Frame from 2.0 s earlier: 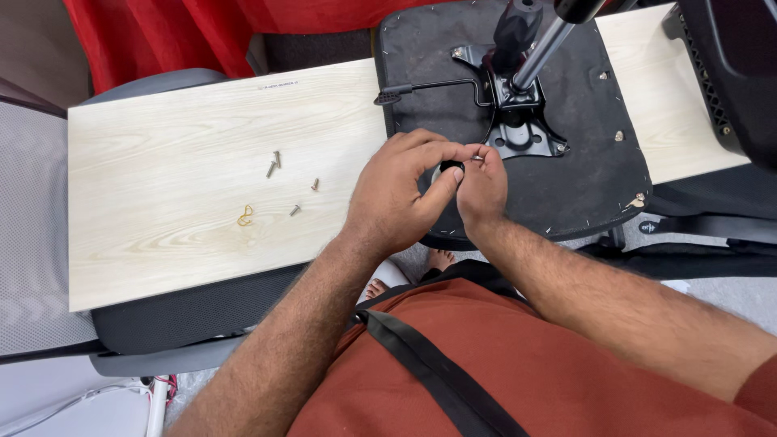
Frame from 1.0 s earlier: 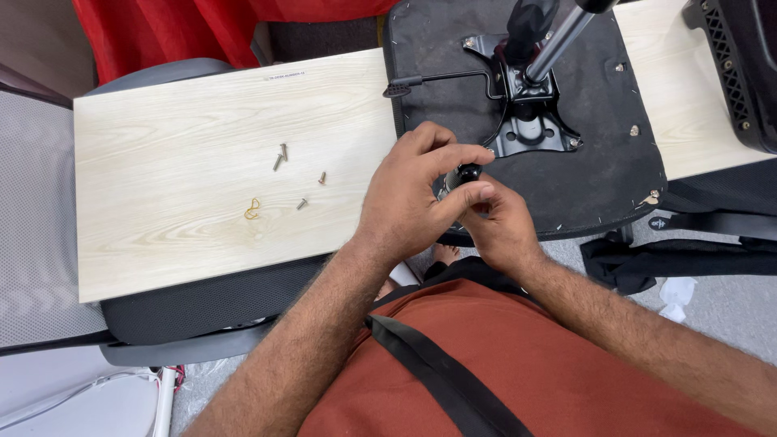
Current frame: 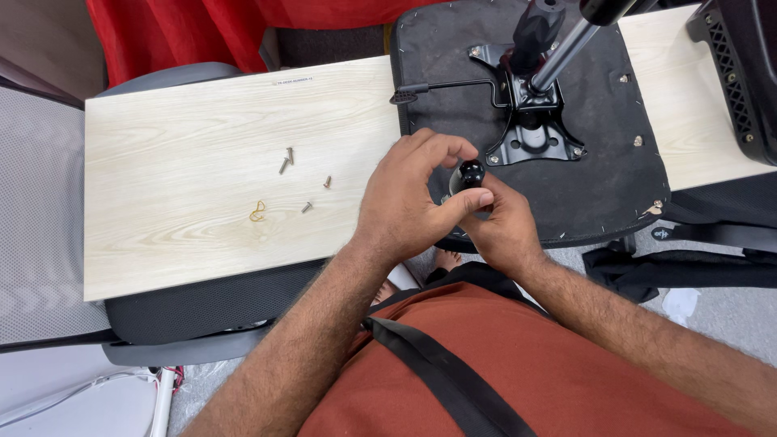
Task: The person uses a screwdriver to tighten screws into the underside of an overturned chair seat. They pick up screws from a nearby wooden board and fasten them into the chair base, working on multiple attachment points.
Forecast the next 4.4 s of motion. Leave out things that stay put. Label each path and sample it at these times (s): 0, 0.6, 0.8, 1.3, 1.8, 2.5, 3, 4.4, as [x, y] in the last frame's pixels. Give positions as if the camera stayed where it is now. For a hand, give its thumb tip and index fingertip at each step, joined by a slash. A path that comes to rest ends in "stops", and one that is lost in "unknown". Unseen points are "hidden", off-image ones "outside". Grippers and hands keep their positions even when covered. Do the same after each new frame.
left hand: [490, 197]/[471, 160] [468, 184]/[480, 161] [481, 189]/[485, 149] [481, 190]/[478, 156] [483, 191]/[479, 160] [485, 192]/[475, 151] [469, 181]/[482, 154] [485, 195]/[470, 172]
right hand: [452, 205]/[453, 189] [445, 212]/[445, 187] [448, 211]/[446, 197] [445, 215]/[449, 206] [446, 215]/[450, 203] [450, 210]/[454, 201] [444, 213]/[443, 185] [449, 212]/[450, 183]

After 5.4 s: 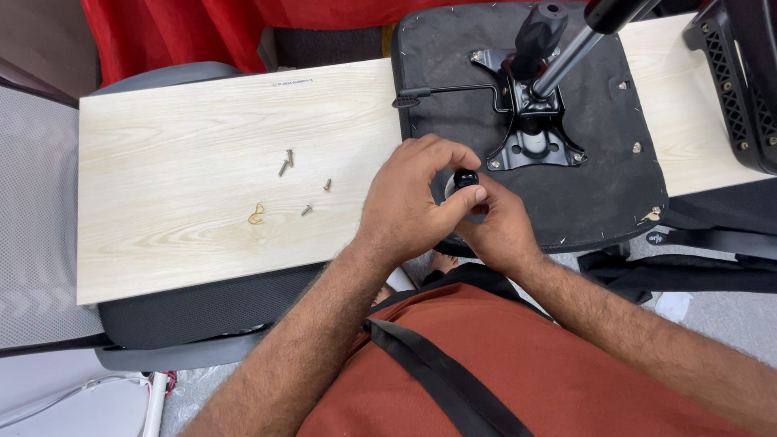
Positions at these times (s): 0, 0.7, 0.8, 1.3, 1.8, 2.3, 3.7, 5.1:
left hand: [481, 191]/[474, 170] [487, 197]/[478, 155] [486, 194]/[480, 157] [475, 191]/[480, 160] [489, 194]/[478, 149] [473, 186]/[484, 158] [495, 201]/[482, 161] [479, 188]/[482, 162]

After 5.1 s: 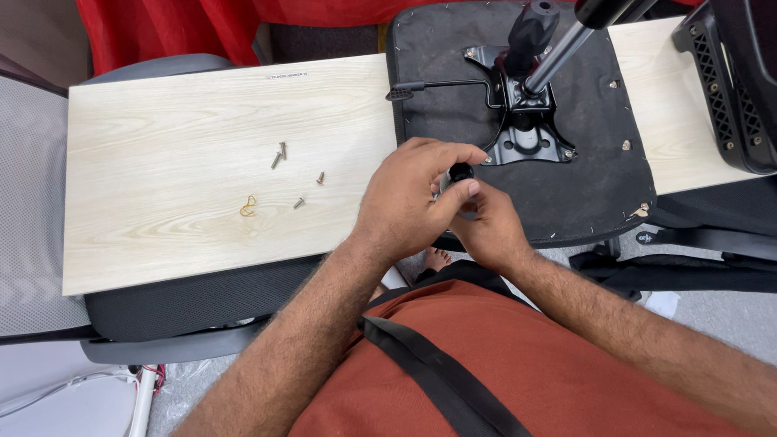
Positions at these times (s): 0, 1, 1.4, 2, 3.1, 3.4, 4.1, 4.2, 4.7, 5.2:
left hand: [476, 186]/[480, 160] [480, 192]/[477, 153] [487, 204]/[471, 171] [472, 188]/[478, 150] [475, 191]/[474, 149] [475, 191]/[468, 159] [478, 198]/[469, 160] [479, 195]/[474, 166] [466, 188]/[474, 154] [467, 190]/[470, 166]

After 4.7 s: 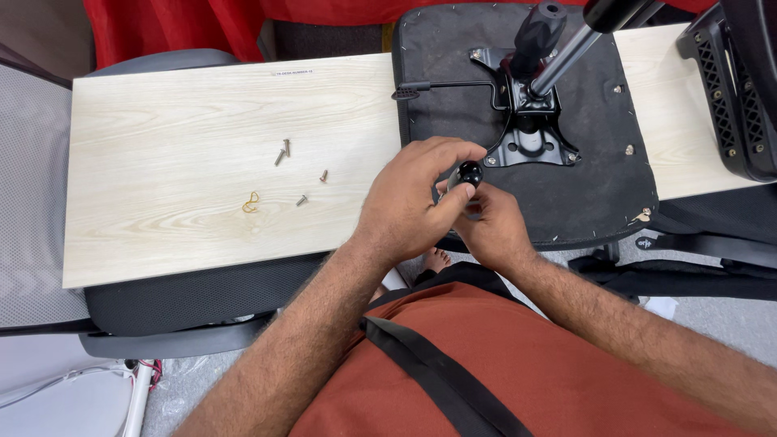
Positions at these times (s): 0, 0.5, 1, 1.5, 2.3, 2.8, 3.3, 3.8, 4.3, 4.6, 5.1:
left hand: [471, 189]/[480, 154] [471, 191]/[474, 167] [470, 186]/[477, 151] [474, 193]/[473, 169] [475, 194]/[469, 168] [466, 183]/[476, 162] [483, 191]/[469, 153] [473, 186]/[482, 163] [479, 192]/[475, 164] [464, 176]/[472, 142] [428, 192]/[436, 150]
right hand: [445, 209]/[444, 191] [446, 211]/[451, 187] [445, 209]/[445, 193] [449, 211]/[455, 187] [448, 213]/[451, 188] [441, 211]/[443, 187] [444, 210]/[447, 200] [444, 211]/[446, 191] [447, 211]/[452, 186] [443, 203]/[454, 167] [442, 197]/[464, 162]

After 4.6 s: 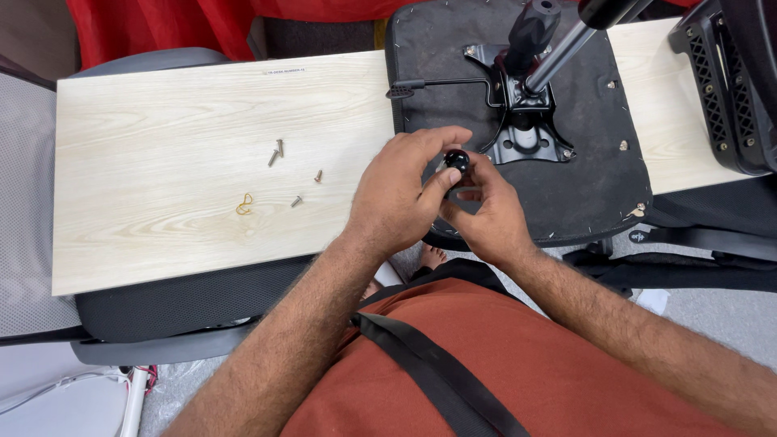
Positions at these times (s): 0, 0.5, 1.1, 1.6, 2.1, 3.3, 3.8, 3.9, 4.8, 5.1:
black-handled screwdriver: [452, 169] [470, 179] [462, 187] [461, 187] [448, 176] [459, 187] [449, 173] [450, 174] [459, 181] [444, 172]
left hand: [457, 172]/[465, 137] [422, 189]/[429, 145] [437, 209]/[439, 198] [460, 224]/[442, 187] [443, 202]/[437, 178] [478, 202]/[460, 175] [456, 178]/[470, 153] [475, 186]/[473, 149] [479, 194]/[478, 146] [439, 179]/[455, 151]
right hand: [438, 199]/[448, 162] [436, 194]/[457, 158] [420, 211]/[446, 162] [434, 202]/[459, 170] [429, 218]/[455, 162] [443, 207]/[451, 188] [435, 205]/[431, 181] [438, 203]/[435, 190] [432, 218]/[448, 166] [461, 191]/[465, 118]

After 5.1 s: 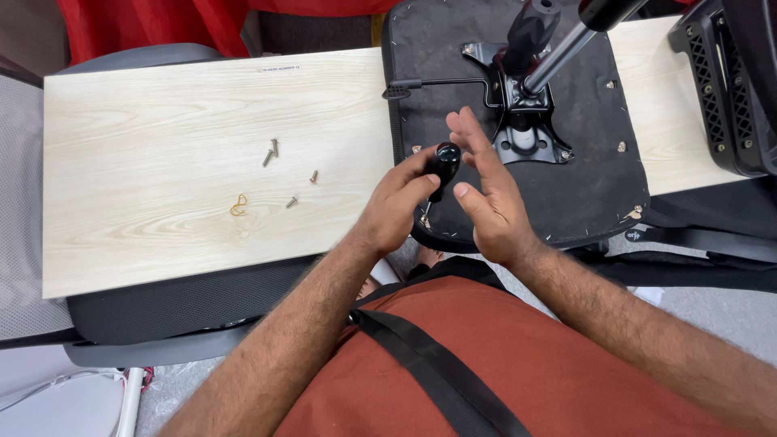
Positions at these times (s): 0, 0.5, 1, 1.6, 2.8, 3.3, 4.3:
black-handled screwdriver: [441, 172] [463, 182] [442, 184] [435, 178] [446, 184] [451, 206] [453, 188]
left hand: [436, 179]/[451, 151] [466, 221]/[445, 176] [432, 211]/[437, 182] [435, 212]/[440, 155] [435, 219]/[438, 162] [448, 225]/[444, 194] [477, 219]/[461, 144]
right hand: [459, 191]/[462, 118] [433, 185]/[468, 153] [461, 198]/[455, 148] [432, 211]/[422, 195] [432, 197]/[441, 163] [421, 237]/[446, 166] [437, 216]/[447, 204]

